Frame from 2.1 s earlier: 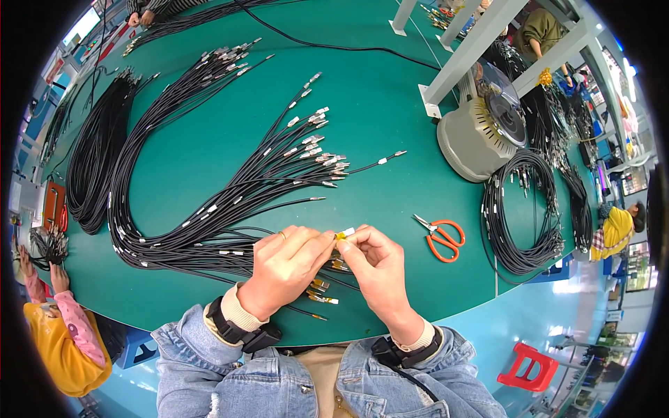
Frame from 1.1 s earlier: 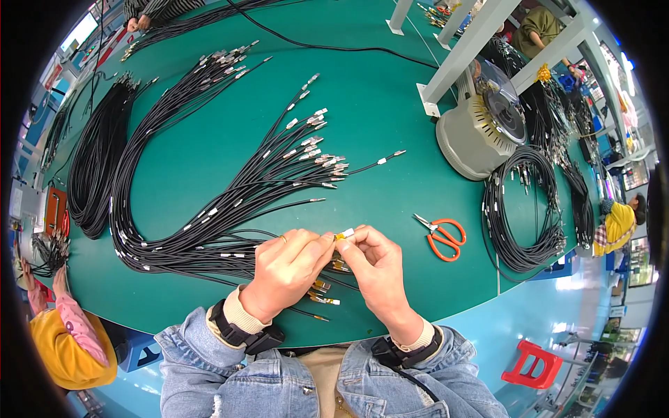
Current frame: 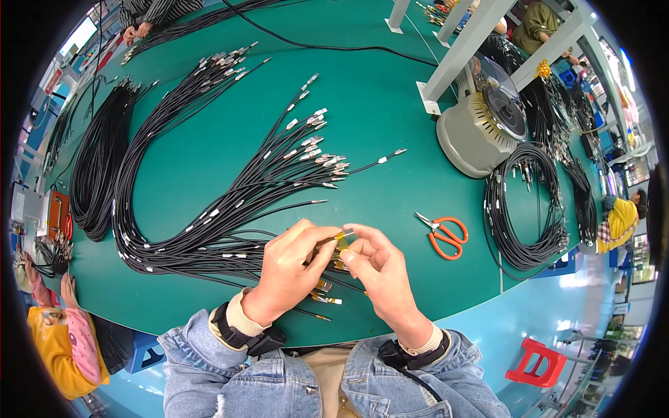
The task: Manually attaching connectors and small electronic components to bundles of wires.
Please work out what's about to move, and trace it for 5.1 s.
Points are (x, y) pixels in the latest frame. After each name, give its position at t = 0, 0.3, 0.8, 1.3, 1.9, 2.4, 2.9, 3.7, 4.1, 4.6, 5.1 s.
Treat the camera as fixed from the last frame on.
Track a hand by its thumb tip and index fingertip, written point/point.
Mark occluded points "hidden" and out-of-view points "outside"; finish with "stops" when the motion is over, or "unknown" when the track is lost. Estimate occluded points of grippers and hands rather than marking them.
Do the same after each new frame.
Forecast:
black cable with metal connector: (346, 233) (347, 230) (345, 233) (346, 233) (334, 240) (337, 245) (354, 249) hidden hidden hidden hidden
black cable with metal connector: (318, 202) (318, 202) (318, 202) (318, 202) (318, 202) (318, 202) (318, 202) (324, 220) (329, 225) (330, 232) (331, 232)
piece of yellow tape: (342, 240) (341, 235) (340, 236) (340, 235) (328, 244) (332, 245) (350, 249) hidden hidden hidden hidden
piece of yellow tape: hidden hidden hidden hidden hidden hidden hidden (492, 128) (506, 131) (333, 246) (327, 237)
left hand: (332, 245)/(335, 231) (328, 242)/(326, 235) (324, 239)/(319, 239) (323, 238)/(318, 244) (315, 243)/(315, 265) (323, 243)/(322, 258) (335, 246)/(334, 235) (308, 226)/(306, 219) (316, 232)/(313, 231) (316, 241)/(316, 236) (317, 243)/(315, 238)
right hand: (344, 251)/(343, 249) (343, 246)/(341, 246) (341, 245)/(339, 245) (340, 244)/(338, 245) (331, 248)/(327, 241) (346, 241)/(340, 237) (361, 246)/(355, 239) (500, 129)/(495, 134) (505, 132)/(503, 138) (334, 247)/(335, 252) (329, 242)/(332, 246)

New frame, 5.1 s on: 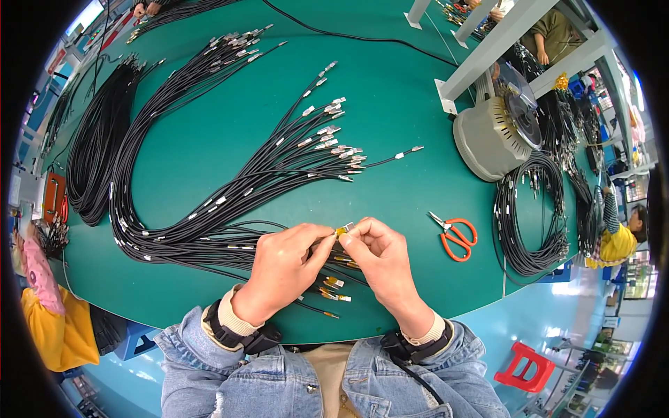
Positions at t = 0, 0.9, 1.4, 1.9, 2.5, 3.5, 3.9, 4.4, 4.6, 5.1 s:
black cable with metal connector: (346, 228) (348, 230) (340, 219) (342, 223) (343, 228) (342, 243) (343, 239) (339, 244) hidden hidden
left hand: (330, 238)/(329, 232) (331, 241)/(337, 227) (323, 234)/(329, 220) (322, 233)/(321, 229) (323, 235)/(321, 237) (324, 243)/(323, 256) (331, 240)/(329, 240) (337, 258)/(335, 256) (341, 240)/(339, 228) (331, 182)/(331, 173)
right hand: (342, 238)/(345, 241) (343, 238)/(346, 242) (343, 239)/(342, 235) (341, 239)/(340, 241) (340, 239)/(339, 241) (349, 233)/(346, 229) (348, 238)/(343, 235) (347, 244)/(340, 240) (375, 229)/(368, 222) (421, 201)/(411, 198)

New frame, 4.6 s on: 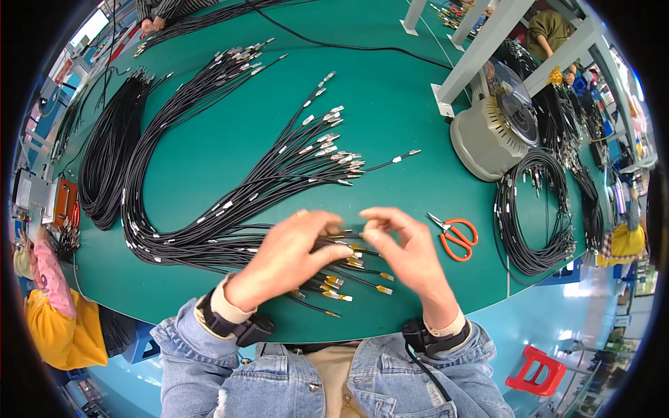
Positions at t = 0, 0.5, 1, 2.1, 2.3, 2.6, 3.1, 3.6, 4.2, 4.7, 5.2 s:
black cable with metal connector: hidden (343, 182) (348, 224) (357, 226) (347, 230) (350, 231) stops
piece of yellow tape: hidden hidden hidden hidden hidden (503, 132) (507, 133) (352, 242) (350, 239) stops
left hand: (339, 241)/(337, 230) (330, 186)/(330, 178) (331, 228)/(331, 224) (343, 240)/(339, 230) (338, 240)/(334, 233) (337, 240)/(333, 232) (337, 238)/(337, 231) (337, 243)/(338, 235) stops
right hand: (372, 229)/(365, 224) (417, 201)/(407, 199) (361, 222)/(355, 215) (376, 223)/(369, 220) (469, 170)/(462, 164) (508, 134)/(502, 136) (506, 137)/(505, 146) (352, 247)/(353, 250) stops

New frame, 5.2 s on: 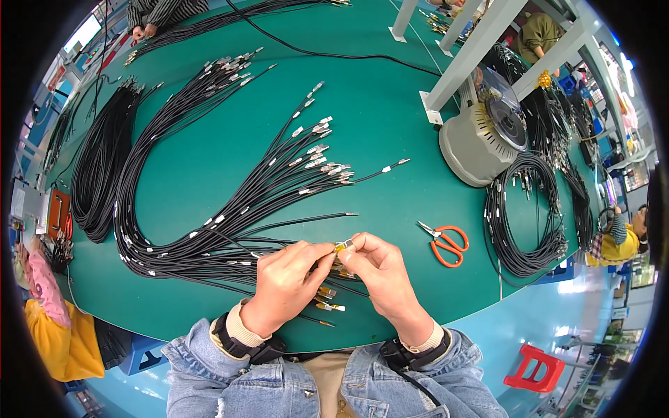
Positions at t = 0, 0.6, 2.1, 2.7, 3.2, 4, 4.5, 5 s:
black cable with metal connector: (345, 245) (346, 245) (340, 251) (336, 257) (336, 254) hidden hidden hidden
black cable with metal connector: (350, 214) (350, 214) (350, 214) (350, 214) (350, 214) (353, 215) (355, 222) (361, 247)
piece of yellow tape: (340, 248) (340, 249) (336, 252) (331, 258) (330, 256) hidden hidden hidden
left hand: (327, 255)/(330, 247) (324, 256)/(334, 242) (326, 256)/(320, 254) (321, 260)/(320, 269) (319, 255)/(324, 274) (338, 227)/(336, 216) (340, 227)/(339, 223) (344, 250)/(346, 245)
right hand: (342, 254)/(344, 259) (343, 256)/(341, 257) (338, 260)/(339, 261) (335, 262)/(335, 257) (344, 259)/(337, 251) (393, 245)/(387, 237) (495, 135)/(486, 133) (489, 135)/(487, 140)

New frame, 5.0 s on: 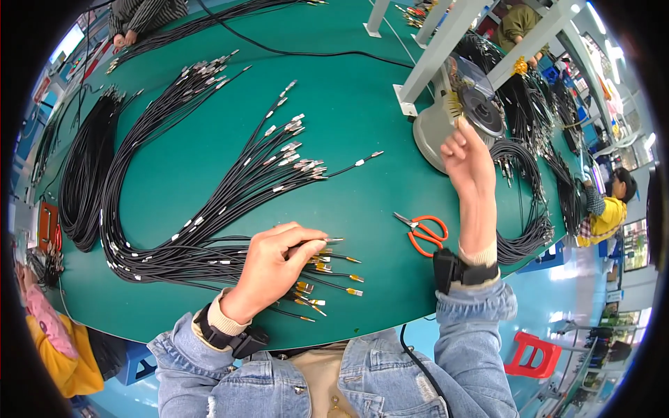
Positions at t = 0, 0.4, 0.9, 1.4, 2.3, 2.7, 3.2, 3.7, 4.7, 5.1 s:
black cable with metal connector: (332, 240) (331, 249) (332, 249) (334, 250) (331, 250) (330, 246) (330, 250) (330, 251) (317, 255) (323, 253)
piece of yellow tape: (459, 120) (342, 260) (329, 253) (328, 253) (327, 255) (325, 249) (325, 251) (324, 253) (316, 257) (323, 254)
left hand: (317, 245)/(319, 240) (314, 256)/(317, 248) (313, 258)/(317, 248) (314, 258)/(318, 250) (310, 258)/(321, 245) (312, 255)/(315, 244) (310, 254)/(309, 249) (313, 258)/(309, 256) (304, 247)/(312, 267) (317, 251)/(321, 254)
right hand: (461, 122)/(458, 128) (344, 267)/(347, 270) (329, 262)/(331, 266) (328, 260)/(329, 266) (330, 260)/(327, 261) (327, 261)/(325, 259) (327, 262)/(327, 260) (326, 261)/(327, 257) (324, 252)/(318, 249) (330, 251)/(327, 247)

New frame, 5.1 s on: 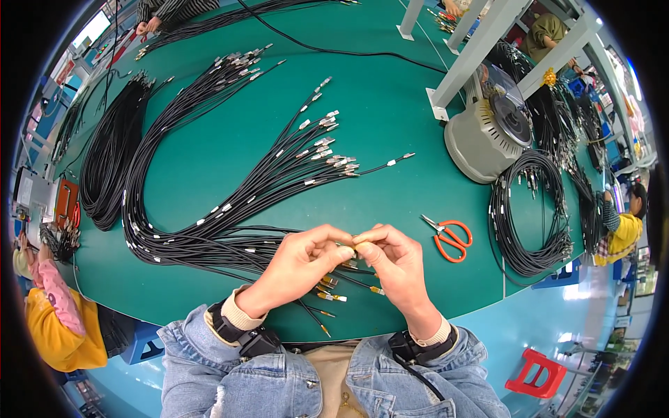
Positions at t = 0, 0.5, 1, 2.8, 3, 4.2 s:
black cable with metal connector: (354, 248) (368, 251) hidden hidden hidden hidden
black cable with metal connector: hidden hidden (341, 173) (374, 243) stops
left hand: (347, 245)/(350, 249) (344, 242)/(342, 234) (328, 176)/(326, 168) unknown
right hand: (360, 246)/(357, 242) (369, 254)/(366, 247) (489, 145)/(480, 142) (369, 254)/(369, 261) (369, 252)/(369, 260) (365, 257)/(362, 252)

